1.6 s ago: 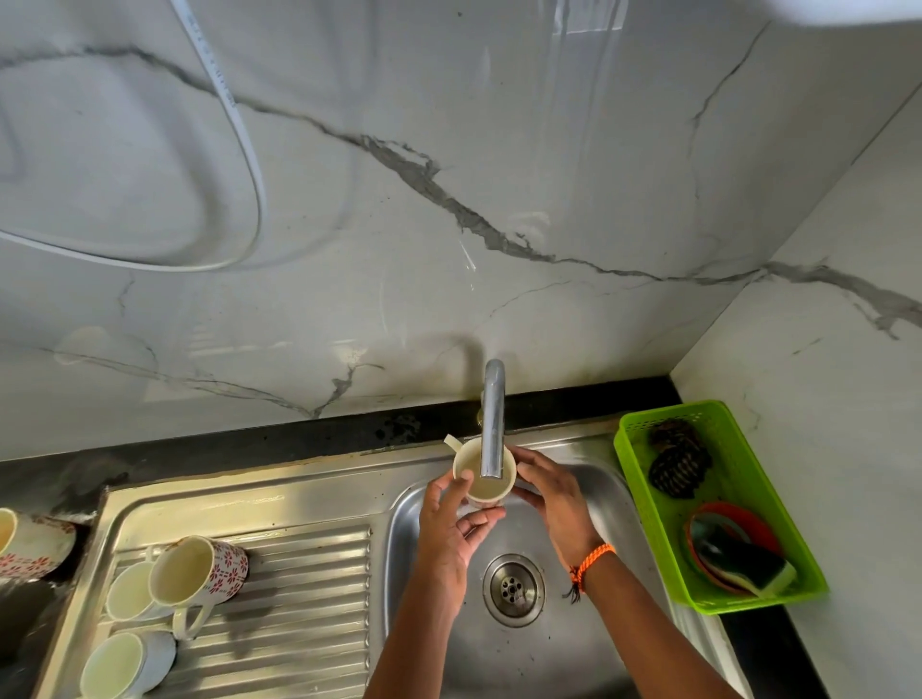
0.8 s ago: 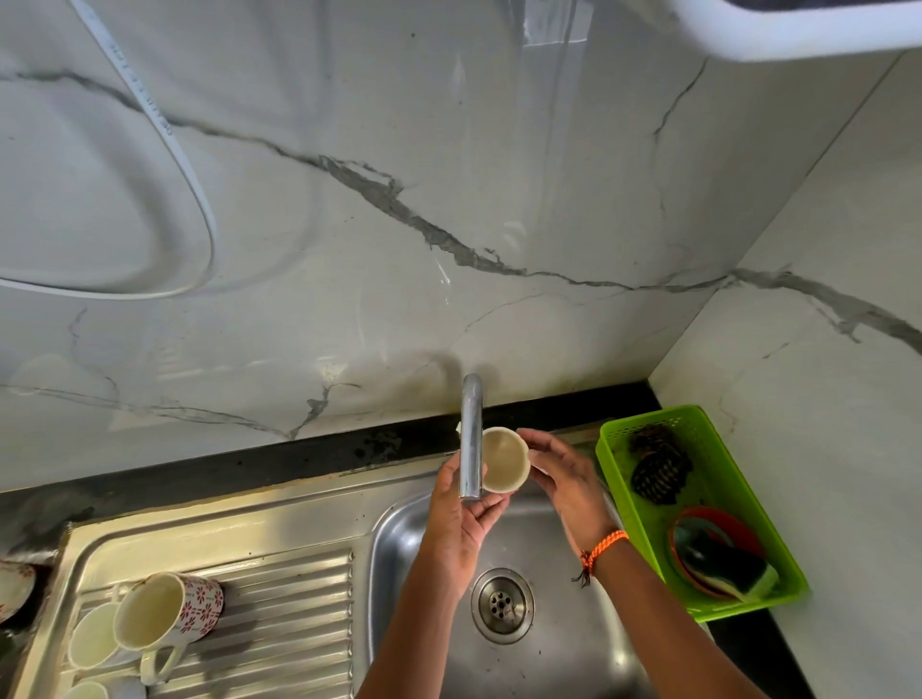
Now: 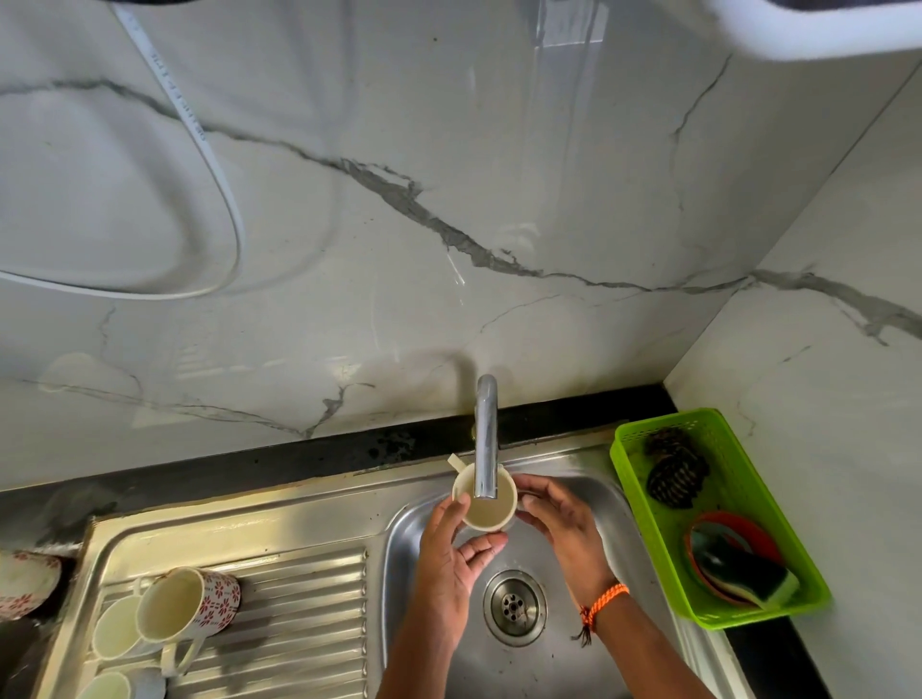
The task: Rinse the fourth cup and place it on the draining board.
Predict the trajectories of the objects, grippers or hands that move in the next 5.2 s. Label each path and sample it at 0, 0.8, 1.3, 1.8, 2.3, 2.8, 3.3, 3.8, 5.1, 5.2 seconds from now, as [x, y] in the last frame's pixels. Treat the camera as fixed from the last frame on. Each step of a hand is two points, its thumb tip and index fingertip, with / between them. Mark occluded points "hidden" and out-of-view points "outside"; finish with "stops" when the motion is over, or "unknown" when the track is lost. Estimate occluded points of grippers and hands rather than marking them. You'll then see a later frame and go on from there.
cream mug with red flowers: [484, 499] [506, 447] [489, 467] [484, 506] [467, 494] [470, 501] [469, 482] [472, 495] [483, 547] [484, 554]
left hand: [473, 499]/[466, 500] [486, 442]/[485, 445] [453, 474]/[471, 479] [453, 485]/[492, 503] [468, 464]/[474, 471] [470, 462]/[478, 468] [455, 494]/[479, 493] [458, 481]/[480, 492] [521, 587]/[470, 523] [521, 600]/[470, 532]
right hand: [529, 503]/[516, 487] [536, 440]/[529, 434] [509, 469]/[510, 443] [507, 501]/[497, 455] [489, 500]/[470, 464] [478, 502]/[466, 457] [492, 500]/[472, 445] [491, 486]/[479, 482] [522, 533]/[506, 544] [522, 543]/[507, 554]

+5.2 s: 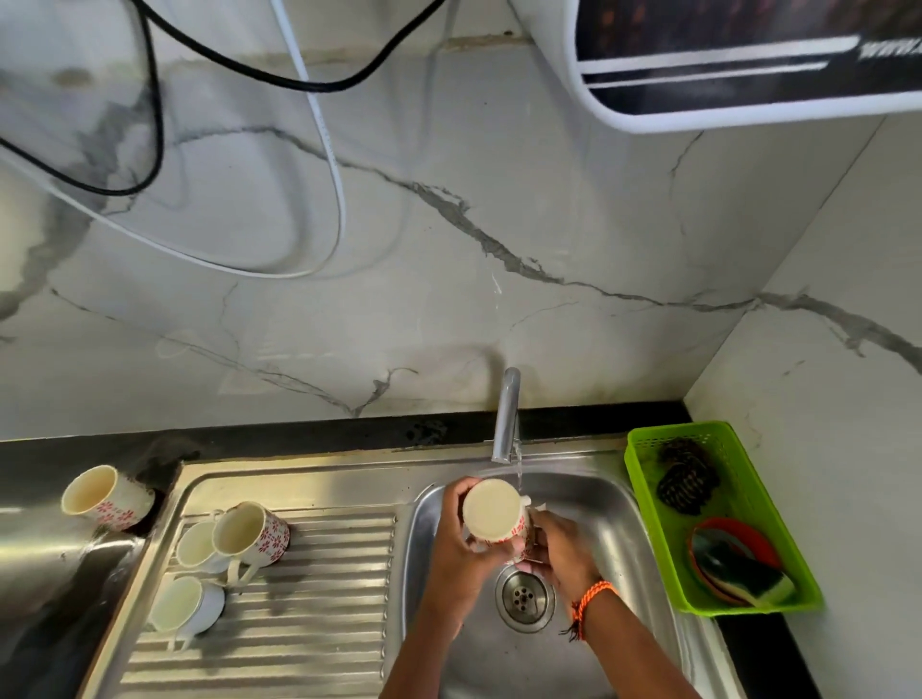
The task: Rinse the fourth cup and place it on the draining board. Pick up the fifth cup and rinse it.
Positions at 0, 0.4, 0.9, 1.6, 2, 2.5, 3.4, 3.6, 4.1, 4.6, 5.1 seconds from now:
cream mug with red flowers: [496, 517] [479, 571] [376, 634] [249, 609] [238, 610] [242, 611] [233, 615] stops
cream cup with red flowers: [107, 497] [107, 497] [107, 497] [107, 497] [107, 497] [107, 497] [107, 497] [107, 497] [114, 498] [135, 497] [144, 501]
left hand: [524, 555]/[485, 495] [476, 548]/[460, 547] [336, 620]/[365, 624] [199, 630]/[205, 621] [185, 624]/[196, 619] [197, 626]/[209, 625] [178, 631]/[174, 640] [113, 615]/[118, 626] [73, 514]/[43, 514] [59, 510]/[81, 507] [57, 508]/[68, 505]
right hand: [531, 517]/[517, 524] [523, 556]/[520, 558] [410, 613]/[407, 637] [278, 605]/[262, 630] [259, 601]/[249, 625] [260, 605]/[244, 627] [250, 592]/[258, 609] [232, 593]/[238, 582] [150, 554]/[149, 547] [81, 520]/[100, 481] [76, 519]/[105, 476]

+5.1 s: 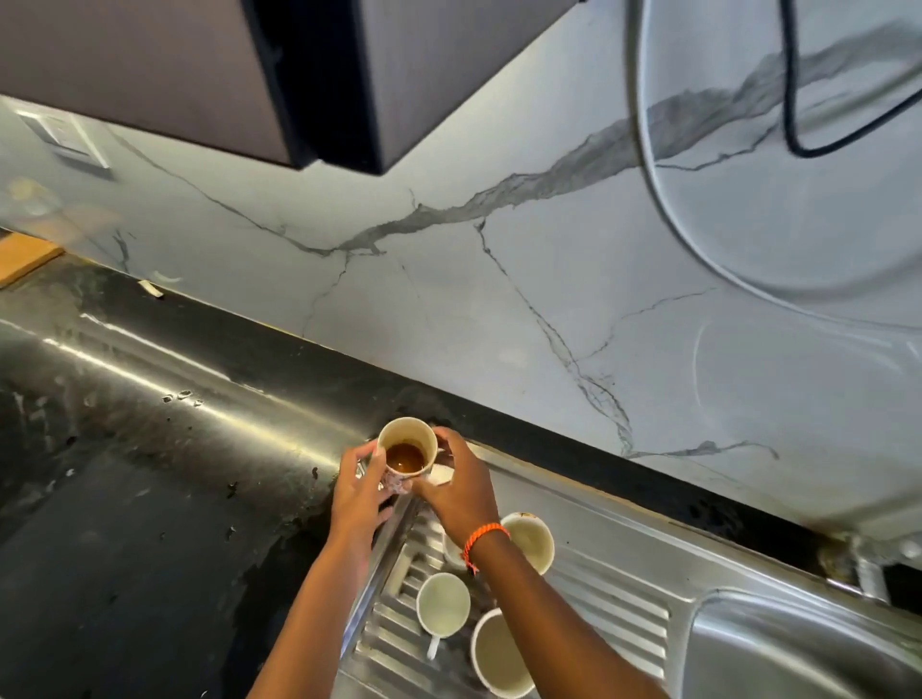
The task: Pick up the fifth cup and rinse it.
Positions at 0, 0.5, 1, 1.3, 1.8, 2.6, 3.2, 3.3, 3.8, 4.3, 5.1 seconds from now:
cream cup with red flowers: [408, 453] [607, 551] outside outside outside [889, 607] outside outside outside [893, 643] [912, 645]
left hand: [382, 446]/[384, 444] [622, 573]/[587, 541] outside outside outside outside/[913, 644] outside outside outside outside/[906, 631] outside/[915, 635]
right hand: [399, 469]/[426, 429] [631, 612]/[673, 537] outside outside outside outside outside outside outside outside outside

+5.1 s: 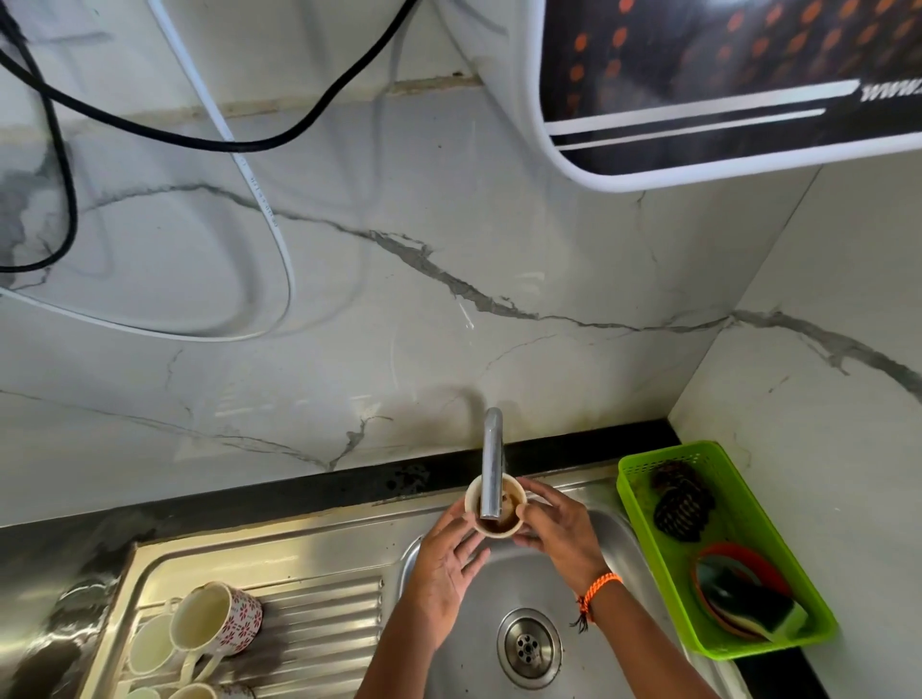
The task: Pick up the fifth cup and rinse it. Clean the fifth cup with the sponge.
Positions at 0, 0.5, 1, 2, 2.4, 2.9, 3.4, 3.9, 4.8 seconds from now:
cream cup with red flowers: [497, 506] [497, 507] [506, 499] [487, 565] [482, 638] [432, 677] [382, 682] outside [328, 684]
green and yellow sponge: [762, 605] [762, 605] [762, 605] [762, 605] [762, 605] [721, 590] [549, 611] outside [293, 698]
left hand: [474, 521]/[474, 503] [463, 520]/[471, 516] [469, 517]/[477, 519] [501, 594]/[483, 521] [486, 657]/[478, 606] outside/[443, 660] outside/[395, 649] outside/[383, 655] [297, 678]/[367, 651]
right hand: [520, 510]/[517, 484] [521, 512]/[520, 476] [524, 511]/[525, 476] [528, 609]/[491, 541] [614, 576]/[601, 568] [733, 608]/[717, 585] [532, 604]/[519, 560] outside/[343, 673] outside/[327, 634]

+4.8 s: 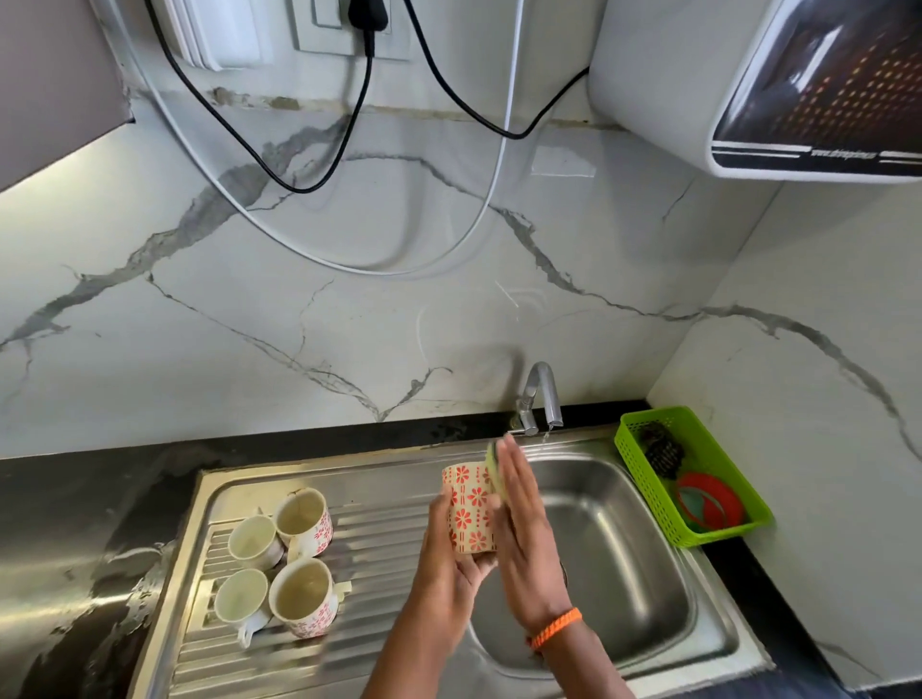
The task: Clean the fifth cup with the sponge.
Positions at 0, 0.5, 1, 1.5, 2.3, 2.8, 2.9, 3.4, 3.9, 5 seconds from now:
cream cup with red flowers: [470, 507] [462, 510] [459, 497] [451, 488] [457, 522] [465, 522] [459, 528] [446, 520] [438, 518] [446, 531]
green and yellow sponge: [494, 468] [482, 468] [479, 500] [466, 537] [476, 548] [483, 556] [481, 554] [472, 542] [461, 536] hidden
left hand: [455, 495]/[489, 493] [453, 495]/[492, 497] [477, 504]/[486, 492] [425, 482]/[467, 482] [433, 474]/[461, 482] [440, 475]/[464, 482] [439, 480]/[468, 493] [414, 481]/[436, 484] [407, 478]/[429, 482] [433, 493]/[459, 525]
right hand: [496, 492]/[503, 442] [479, 517]/[483, 461] [483, 541]/[483, 485] [494, 571]/[465, 528] [493, 575]/[456, 541] [444, 579]/[440, 527] [468, 590]/[440, 544] [423, 567]/[421, 516] [422, 565]/[417, 518] [454, 562]/[433, 554]

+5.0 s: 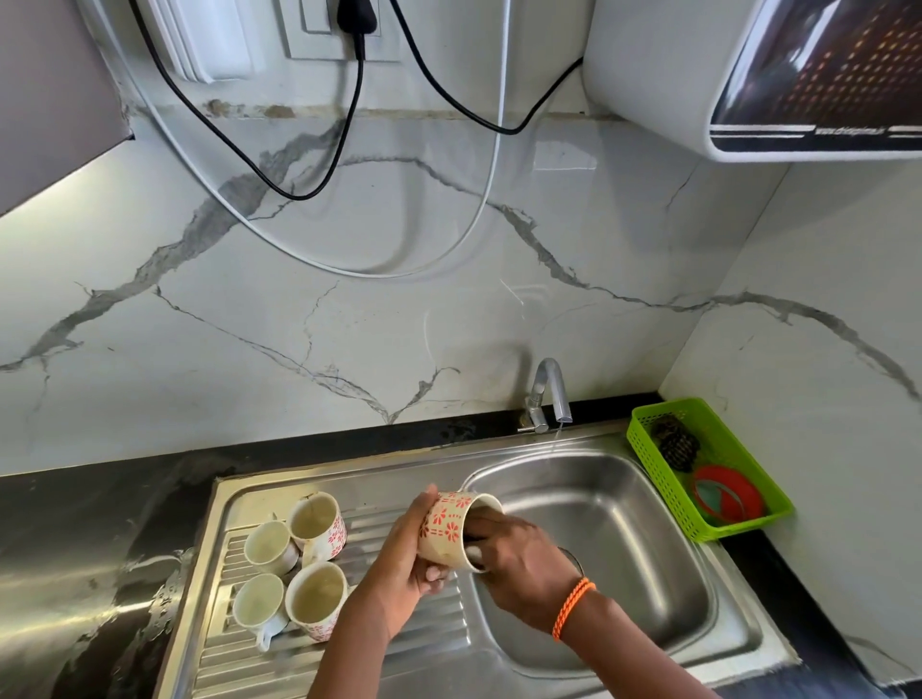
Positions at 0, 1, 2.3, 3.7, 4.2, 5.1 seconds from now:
cream cup with red flowers: [457, 530] [458, 519] [540, 451] [598, 470] [597, 468] [598, 477]
green and yellow sponge: hidden hidden [575, 436] [656, 468] [654, 456] [640, 472]
left hand: [442, 493]/[469, 524] [448, 510]/[444, 500] [545, 448]/[545, 443] [597, 450]/[586, 455] [585, 457]/[589, 451] [585, 462]/[590, 455]
right hand: [465, 562]/[445, 554] [458, 529]/[456, 520] [578, 473]/[578, 414] [664, 509]/[659, 453] [661, 501]/[661, 443] [653, 514]/[649, 460]

